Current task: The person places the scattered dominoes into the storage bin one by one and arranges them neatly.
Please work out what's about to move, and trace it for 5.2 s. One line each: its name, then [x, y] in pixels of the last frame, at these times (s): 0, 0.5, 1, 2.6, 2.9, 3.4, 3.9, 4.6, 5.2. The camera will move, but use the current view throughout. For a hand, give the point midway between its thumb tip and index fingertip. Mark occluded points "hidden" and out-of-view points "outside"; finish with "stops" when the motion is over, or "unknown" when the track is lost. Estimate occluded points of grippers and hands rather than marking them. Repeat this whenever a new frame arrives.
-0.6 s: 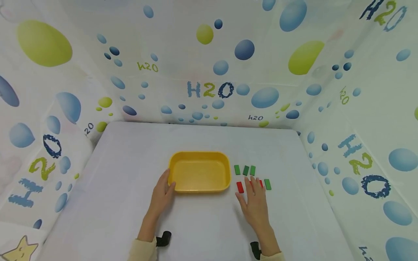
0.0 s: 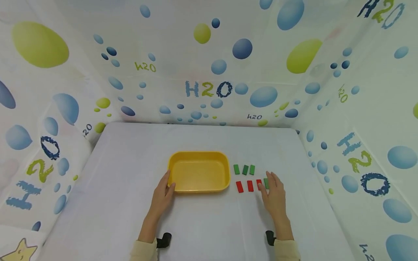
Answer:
green domino: [266, 183] [266, 183] [266, 183] [266, 183] [267, 183] [269, 176] [253, 168] [225, 161] [203, 161]
right hand: [258, 179] [266, 181] [264, 183] [261, 185] [262, 184] [264, 177] [247, 168] [219, 161] [196, 162]

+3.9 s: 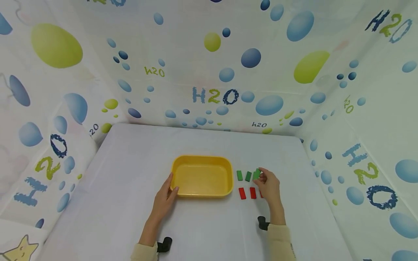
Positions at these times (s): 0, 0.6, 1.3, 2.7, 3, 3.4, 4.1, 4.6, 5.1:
green domino: [257, 174] [230, 166] [208, 165] [180, 175] stops
right hand: [251, 175] [223, 166] [201, 166] [176, 174] [175, 175] [175, 176] [175, 176] [182, 168] [198, 166]

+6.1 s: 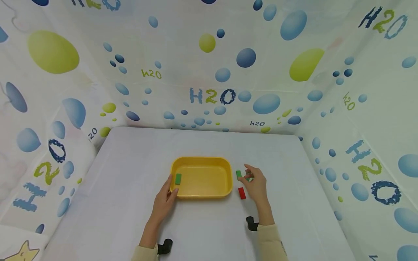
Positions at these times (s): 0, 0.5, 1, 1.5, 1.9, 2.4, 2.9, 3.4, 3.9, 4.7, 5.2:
red domino: [263, 192] [263, 192] [263, 192] [263, 192] [263, 192] [263, 192] [262, 191] [262, 192] [264, 189] [261, 180] [247, 171]
right hand: [237, 171] [254, 178] [259, 185] [257, 191] [257, 191] [256, 191] [256, 192] [257, 193] [258, 191] [256, 181] [241, 172]

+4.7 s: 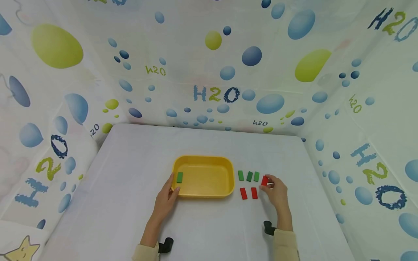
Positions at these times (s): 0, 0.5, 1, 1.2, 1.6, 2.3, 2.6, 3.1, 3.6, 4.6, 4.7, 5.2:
red domino: [265, 181] [251, 172] [229, 164] [221, 163] [206, 163] [191, 169] [189, 172] [186, 176] stops
right hand: [258, 181] [243, 172] [223, 164] [215, 163] [199, 163] [185, 169] [184, 171] [181, 176] stops

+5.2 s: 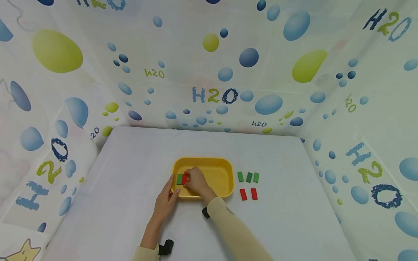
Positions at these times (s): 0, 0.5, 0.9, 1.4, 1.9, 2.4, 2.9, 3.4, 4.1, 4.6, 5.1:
right hand: [179, 180] [181, 177] [187, 172] [200, 170] [219, 170] [239, 175] [253, 182] [253, 187] [249, 192] stops

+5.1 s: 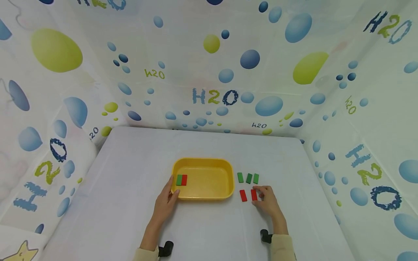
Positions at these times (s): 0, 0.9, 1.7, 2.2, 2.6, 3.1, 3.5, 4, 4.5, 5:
red domino: [254, 195] [254, 195] [258, 189] [255, 182] [247, 177] [227, 172] [215, 169] [203, 170] [195, 174] [192, 176]
right hand: [249, 194] [248, 195] [252, 189] [249, 183] [239, 178] [221, 172] [209, 170] [196, 171] [188, 175] [185, 177]

